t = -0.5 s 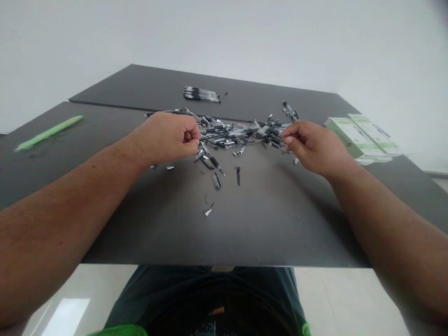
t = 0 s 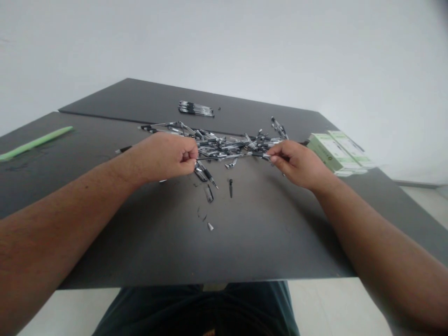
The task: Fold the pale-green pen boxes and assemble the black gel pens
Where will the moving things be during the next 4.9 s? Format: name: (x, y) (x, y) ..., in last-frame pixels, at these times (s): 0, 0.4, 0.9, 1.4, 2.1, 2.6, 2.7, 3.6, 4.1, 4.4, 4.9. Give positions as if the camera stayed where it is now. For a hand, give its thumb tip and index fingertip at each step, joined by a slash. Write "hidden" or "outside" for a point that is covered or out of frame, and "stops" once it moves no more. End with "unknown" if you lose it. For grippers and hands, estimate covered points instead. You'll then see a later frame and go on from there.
clear pen barrel with black grip: (265, 156) (264, 159) (263, 161) (247, 172) (254, 165) (254, 164) (255, 165) (253, 167) (250, 170) (248, 174) (246, 177)
thin black ink refill: (209, 159) (211, 161) (211, 163) (226, 172) hidden hidden hidden hidden hidden hidden hidden
silver cone pen tip: (211, 226) (211, 226) (211, 226) (211, 226) (211, 226) (214, 204) (215, 200) (219, 169) (222, 170) (226, 174) (227, 176)
left hand: (188, 163)/(188, 164) (188, 165)/(189, 166) (190, 166)/(189, 167) (219, 171)/(217, 173) (211, 195)/(214, 199) (210, 226)/(208, 236) (209, 223)/(208, 233) (214, 172)/(215, 171) (217, 172)/(217, 171) (220, 176)/(221, 176) (223, 177)/(223, 177)
right hand: (272, 158)/(267, 158) (270, 162)/(264, 161) (268, 163)/(263, 163) (254, 175)/(249, 174) (259, 171)/(254, 169) (260, 170)/(255, 167) (259, 170)/(255, 168) (259, 170)/(254, 170) (257, 172)/(251, 172) (255, 175)/(249, 175) (250, 176)/(248, 182)

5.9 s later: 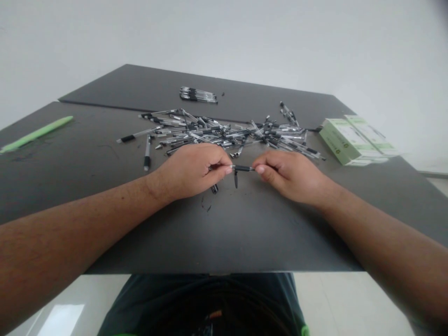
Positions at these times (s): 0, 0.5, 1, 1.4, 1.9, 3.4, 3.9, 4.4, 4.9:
clear pen barrel with black grip: (253, 169) (253, 169) (252, 166) (256, 165) (267, 150) (263, 158) (260, 161) stops
silver cone pen tip: (233, 167) (232, 167) (230, 160) (232, 158) hidden hidden hidden hidden hidden
clear pen cap with black clip: (214, 189) (214, 189) (214, 189) (214, 189) (217, 191) (226, 151) (234, 156) stops
left hand: (227, 168)/(226, 170) (228, 167)/(228, 169) (223, 160)/(223, 163) (217, 163)/(220, 162) (210, 188)/(215, 193) (229, 152)/(217, 148) (236, 161)/(226, 156) (239, 162)/(226, 161) (238, 161)/(227, 160)
right hand: (254, 172)/(254, 172) (252, 171)/(254, 173) (251, 168)/(248, 169) (256, 166)/(253, 167) (265, 153)/(265, 153) (266, 163)/(260, 163) (264, 165)/(259, 166) stops

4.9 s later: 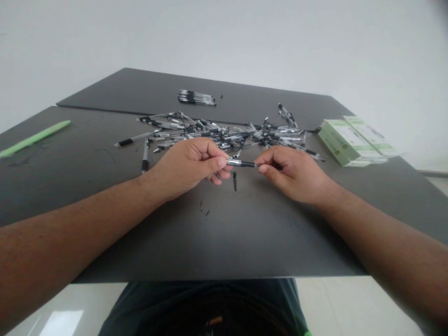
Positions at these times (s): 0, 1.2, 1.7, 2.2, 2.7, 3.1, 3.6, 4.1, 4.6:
clear pen barrel with black grip: (258, 165) (222, 107) (200, 105) (201, 103) (197, 103) stops
clear pen cap with black clip: (233, 162) (208, 109) hidden hidden hidden hidden hidden hidden hidden
left hand: (236, 164)/(225, 163) (231, 176)/(229, 181) (230, 173)/(228, 178) (230, 175)/(226, 181) (228, 173)/(226, 179) (225, 172)/(224, 178) stops
right hand: (262, 167)/(256, 170) (233, 112)/(228, 112) (208, 108)/(205, 109) (208, 106)/(207, 106) (216, 103)/(215, 102) (283, 116)/(282, 117) (266, 145)/(268, 139) (264, 146)/(264, 140) (290, 128)/(290, 123)

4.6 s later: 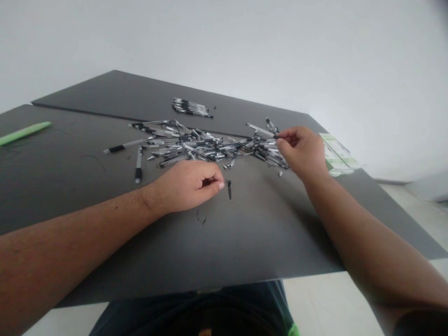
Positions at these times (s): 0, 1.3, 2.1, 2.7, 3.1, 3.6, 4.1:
clear pen barrel with black grip: (267, 132) (255, 149) (256, 155) (256, 166) (263, 157) (256, 162) (256, 168)
thin black ink refill: hidden hidden hidden (224, 162) (214, 173) (216, 155) (207, 147)
left hand: (219, 183)/(216, 188) (219, 184)/(217, 188) (219, 181)/(216, 186) (225, 166)/(228, 160) (218, 155)/(218, 167) (216, 162)/(219, 163) (210, 136)/(199, 140)
right hand: (277, 142)/(277, 138) (254, 154)/(250, 151) (254, 158)/(252, 157) (245, 169)/(245, 172) (256, 159)/(244, 158) (253, 164)/(242, 163) (253, 169)/(247, 170)

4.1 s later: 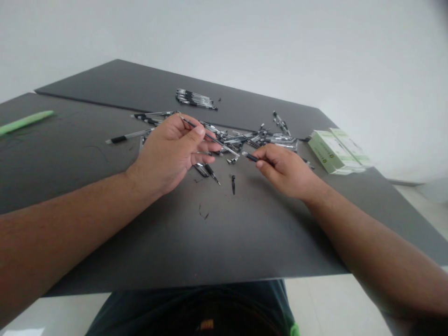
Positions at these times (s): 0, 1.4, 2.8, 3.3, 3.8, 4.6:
clear pen barrel with black grip: (262, 162) (260, 165) (251, 172) (257, 160) (262, 151) (265, 142)
thin black ink refill: (210, 137) (213, 140) (232, 162) (243, 146) (252, 135) (255, 125)
left hand: (213, 126)/(202, 130) (216, 126)/(203, 131) (232, 178)/(231, 162) (219, 165)/(221, 163) (213, 165)/(218, 161) (233, 161)/(233, 156)
right hand: (258, 163)/(251, 164) (256, 167)/(249, 168) (246, 174)/(245, 174) (251, 162)/(254, 162) (255, 151)/(258, 154) (264, 144)/(263, 145)

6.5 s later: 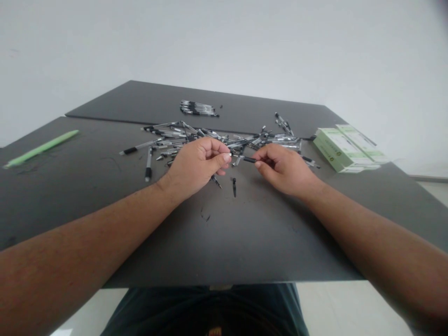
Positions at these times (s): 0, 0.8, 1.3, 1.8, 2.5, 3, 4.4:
clear pen barrel with black grip: (260, 162) (255, 166) (255, 167) (254, 168) (254, 169) stops
silver cone pen tip: (230, 155) (235, 163) (236, 165) stops
left hand: (230, 157)/(227, 155) (234, 165)/(231, 164) (234, 165)/(231, 168) (233, 165)/(231, 168) (233, 167)/(232, 169) stops
right hand: (258, 165)/(254, 165) (254, 168)/(250, 168) (255, 168)/(249, 169) (252, 169)/(252, 172) (251, 171)/(253, 173) (251, 172)/(253, 173) (250, 173)/(251, 177)

